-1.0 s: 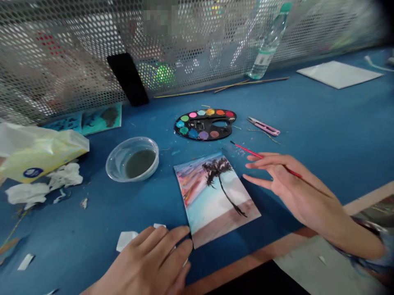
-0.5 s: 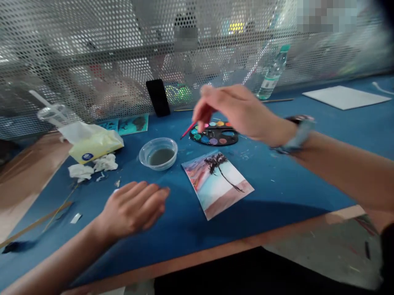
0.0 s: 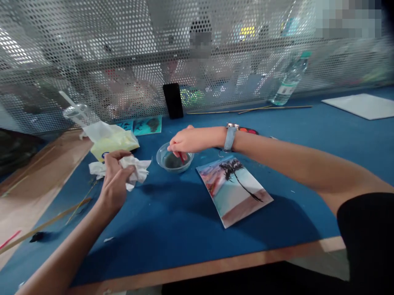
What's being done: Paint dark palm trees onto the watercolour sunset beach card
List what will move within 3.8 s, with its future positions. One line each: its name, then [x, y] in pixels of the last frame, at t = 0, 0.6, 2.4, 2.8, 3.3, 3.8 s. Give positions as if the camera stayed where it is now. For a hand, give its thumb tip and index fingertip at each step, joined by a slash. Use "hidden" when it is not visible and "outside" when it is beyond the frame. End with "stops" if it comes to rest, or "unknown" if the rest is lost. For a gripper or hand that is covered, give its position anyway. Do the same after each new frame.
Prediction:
thin red paintbrush: [180, 150] [181, 115] [272, 91] [254, 162] [234, 188] [230, 190]
large crumpled white tissue: [135, 170] [160, 143] [102, 161] [135, 167] stops
left hand: [132, 159]/[127, 152] [158, 117]/[158, 115] [126, 125]/[118, 129] [190, 186]/[191, 189] [214, 233]/[219, 238] [216, 230]/[219, 235]
right hand: [168, 145]/[178, 155] [185, 67]/[187, 108] [273, 79]/[270, 91] [252, 159]/[244, 160] [247, 192]/[235, 197] [243, 189]/[234, 195]

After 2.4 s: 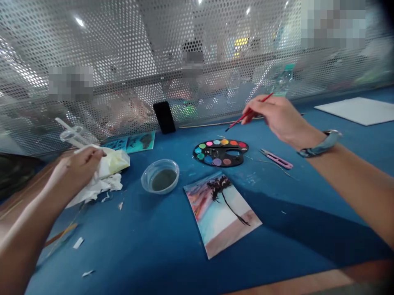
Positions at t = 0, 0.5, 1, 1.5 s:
thin red paintbrush: [249, 112] [236, 185] [217, 214] [213, 217]
large crumpled white tissue: [87, 187] [121, 191] stops
left hand: [110, 152]/[103, 155] [164, 218]/[168, 219] [192, 271]/[202, 273] [195, 266]/[202, 270]
right hand: [248, 101]/[247, 112] [235, 182]/[228, 183] [229, 219]/[218, 225] [225, 216]/[216, 223]

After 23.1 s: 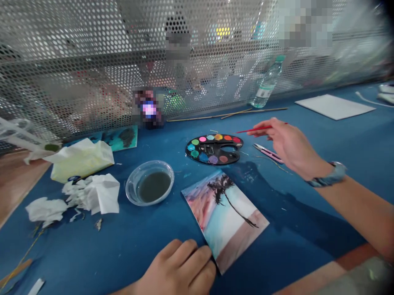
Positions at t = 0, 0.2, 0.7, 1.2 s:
thin red paintbrush: [260, 129] [296, 165] [295, 203] [293, 250]
left hand: [215, 281]/[214, 269] [212, 281]/[214, 270] [207, 279]/[213, 268] [205, 283]/[211, 271]
right hand: [269, 118]/[256, 130] [303, 159]/[288, 162] unknown

